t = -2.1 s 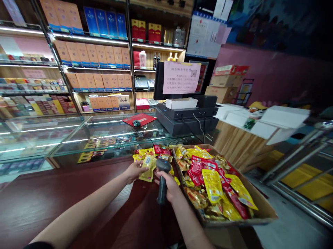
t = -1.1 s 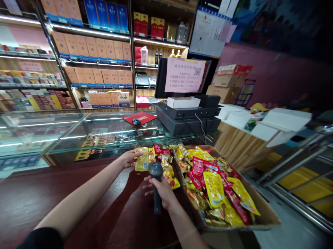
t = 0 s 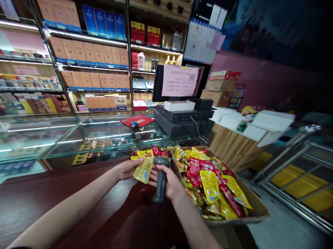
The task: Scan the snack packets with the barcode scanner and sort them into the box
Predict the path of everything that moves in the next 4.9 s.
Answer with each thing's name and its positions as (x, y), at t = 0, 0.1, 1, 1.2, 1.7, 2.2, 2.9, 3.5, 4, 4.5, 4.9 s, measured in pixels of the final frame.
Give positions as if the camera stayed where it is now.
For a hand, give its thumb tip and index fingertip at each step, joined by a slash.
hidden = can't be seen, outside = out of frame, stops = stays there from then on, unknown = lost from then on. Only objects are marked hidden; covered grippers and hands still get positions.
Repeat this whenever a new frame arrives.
dark gray barcode scanner: (161, 177) (163, 176) (233, 155) (225, 157) (167, 178) (169, 179) (161, 181) (156, 176) (152, 174) (158, 172) (163, 179)
yellow snack packet with pale back: (143, 170) (145, 170) (204, 157) (201, 156) stops
yellow snack packet: (173, 180) (173, 180) (173, 180) (173, 180) (167, 180) (162, 179) (150, 175) (143, 167) (143, 160) (144, 164) (146, 172)
left hand: (144, 160)/(147, 163) (144, 153)/(149, 163) (193, 128)/(192, 145) (182, 130)/(183, 147) (149, 152)/(158, 166) (150, 166)/(163, 176) (149, 175)/(146, 173) (146, 167)/(144, 163) (147, 162)/(145, 159) (146, 164)/(145, 161) (136, 153)/(147, 167)
right hand: (157, 167)/(153, 167) (161, 164)/(158, 165) (228, 144)/(226, 146) (221, 145)/(218, 146) (163, 167)/(161, 166) (162, 174)/(162, 171) (153, 176)/(151, 173) (148, 173)/(149, 173) (144, 173)/(145, 177) (150, 167)/(150, 164) (157, 166)/(152, 166)

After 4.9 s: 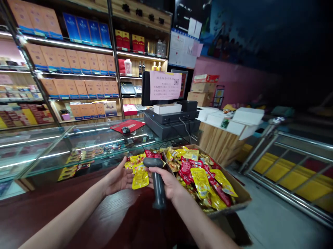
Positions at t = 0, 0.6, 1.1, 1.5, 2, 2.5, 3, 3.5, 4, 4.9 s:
dark gray barcode scanner: (157, 181) (215, 171) (238, 165) (206, 172) (155, 172) (158, 171) (153, 175) (150, 177) (150, 178) (175, 174)
yellow snack packet: (140, 176) (187, 164) (206, 166) stops
gold foil snack packet: (159, 164) (159, 164) (159, 164) (159, 164) (156, 163) (153, 163) (143, 166) (142, 158) (142, 158) (154, 165)
left hand: (128, 158)/(140, 171) (176, 141)/(190, 159) (188, 136)/(196, 152) (161, 137)/(170, 150) (137, 152)/(146, 159) (155, 159)/(155, 161) (148, 170)/(143, 168) (147, 169)/(142, 165) (146, 170)/(140, 168) (135, 146)/(154, 162)
right hand: (149, 168)/(146, 170) (204, 159)/(200, 159) (227, 154)/(221, 152) (196, 159)/(190, 155) (149, 163)/(149, 162) (153, 163)/(154, 163) (146, 169)/(146, 168) (141, 173)/(142, 179) (142, 174)/(143, 182) (166, 163)/(162, 161)

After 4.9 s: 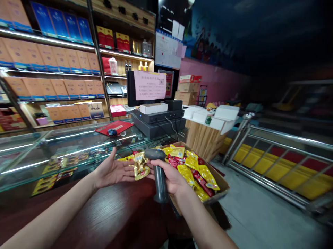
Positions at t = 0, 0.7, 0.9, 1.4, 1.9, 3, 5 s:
dark gray barcode scanner: (159, 173) (209, 174) (197, 173) (140, 172) (138, 169) (136, 184) (203, 161)
gold foil snack packet: (140, 166) (178, 172) (175, 173) (175, 173) (175, 173) (175, 173) hidden
gold foil snack packet: (129, 173) (129, 173) (129, 173) (129, 173) (127, 169) (124, 172) (179, 156)
left hand: (119, 148)/(139, 163) (158, 142)/(174, 158) (150, 141)/(165, 157) (102, 154)/(120, 164) (105, 160)/(121, 167) (127, 169)/(125, 168) (161, 133)/(181, 149)
right hand: (150, 163)/(147, 162) (200, 162)/(196, 159) (190, 162)/(185, 158) (134, 165)/(135, 166) (132, 164)/(133, 166) (128, 182)/(127, 187) (193, 149)/(191, 150)

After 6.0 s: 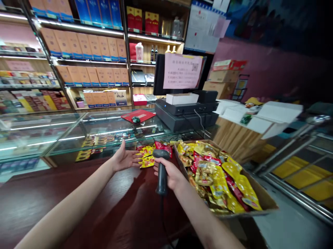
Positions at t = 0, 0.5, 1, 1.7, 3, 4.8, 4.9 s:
dark gray barcode scanner: (162, 169) (158, 164) (158, 166) (154, 178) (190, 168) (154, 152) (153, 152)
small yellow snack packet: (146, 151) (140, 153) (144, 160) (144, 150) (170, 159) hidden hidden
left hand: (125, 139)/(143, 152) (137, 151)/(142, 153) (147, 162)/(147, 158) (147, 151)/(145, 148) (150, 137)/(166, 153) unknown
right hand: (156, 158)/(156, 161) (155, 155)/(157, 158) (155, 158)/(155, 159) (147, 176)/(147, 176) (184, 156)/(179, 155) (151, 146)/(152, 149) (149, 147)/(149, 148)

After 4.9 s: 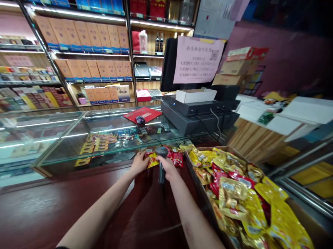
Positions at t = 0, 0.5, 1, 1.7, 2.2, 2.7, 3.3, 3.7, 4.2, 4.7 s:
dark gray barcode scanner: (162, 163) (173, 185) (180, 201) (179, 204) (175, 210) (216, 224) outside outside outside (206, 234)
red snack packet: (149, 153) (159, 177) (161, 193) (158, 155) (159, 157) (160, 169) (219, 192) (267, 180) (264, 181) (261, 182)
small yellow snack packet: (152, 161) (167, 197) stops
left hand: (150, 157)/(149, 151) (156, 183)/(154, 175) (162, 190)/(153, 176) (155, 150)/(154, 152) (155, 150)/(154, 153) (154, 156)/(158, 165) (193, 155)/(219, 183) (240, 141)/(275, 173) (201, 137)/(219, 159) (144, 166)/(168, 180)
right hand: (156, 157)/(157, 157) (165, 179)/(163, 175) (170, 196)/(167, 191) (167, 205)/(168, 204) (162, 205)/(167, 214) unknown

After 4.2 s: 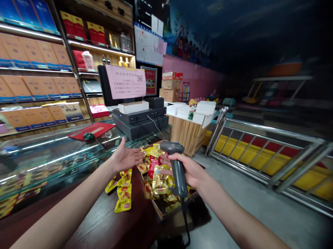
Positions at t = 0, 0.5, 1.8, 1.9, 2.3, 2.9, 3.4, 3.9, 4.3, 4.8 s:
dark gray barcode scanner: (176, 167) (126, 202) (118, 202) (117, 202) (107, 213) (102, 194) (112, 183) (142, 170) (177, 152) (168, 151)
small yellow snack packet: (124, 199) (124, 199) (106, 194) (104, 189) (104, 173) (101, 158) (103, 175) (130, 165) (162, 150) hidden
left hand: (127, 137)/(144, 149) (79, 175)/(108, 180) (97, 195)/(99, 188) (95, 191)/(97, 185) (97, 175)/(97, 171) (95, 158)/(95, 154) (93, 169)/(96, 169) unknown
right hand: (169, 157)/(166, 155) (116, 197)/(117, 192) (107, 202)/(109, 199) (105, 205)/(108, 204) (96, 216)/(99, 214) (89, 195)/(94, 197) (101, 179)/(103, 176) (133, 160)/(133, 163) (169, 145)/(169, 147) (161, 145)/(162, 145)

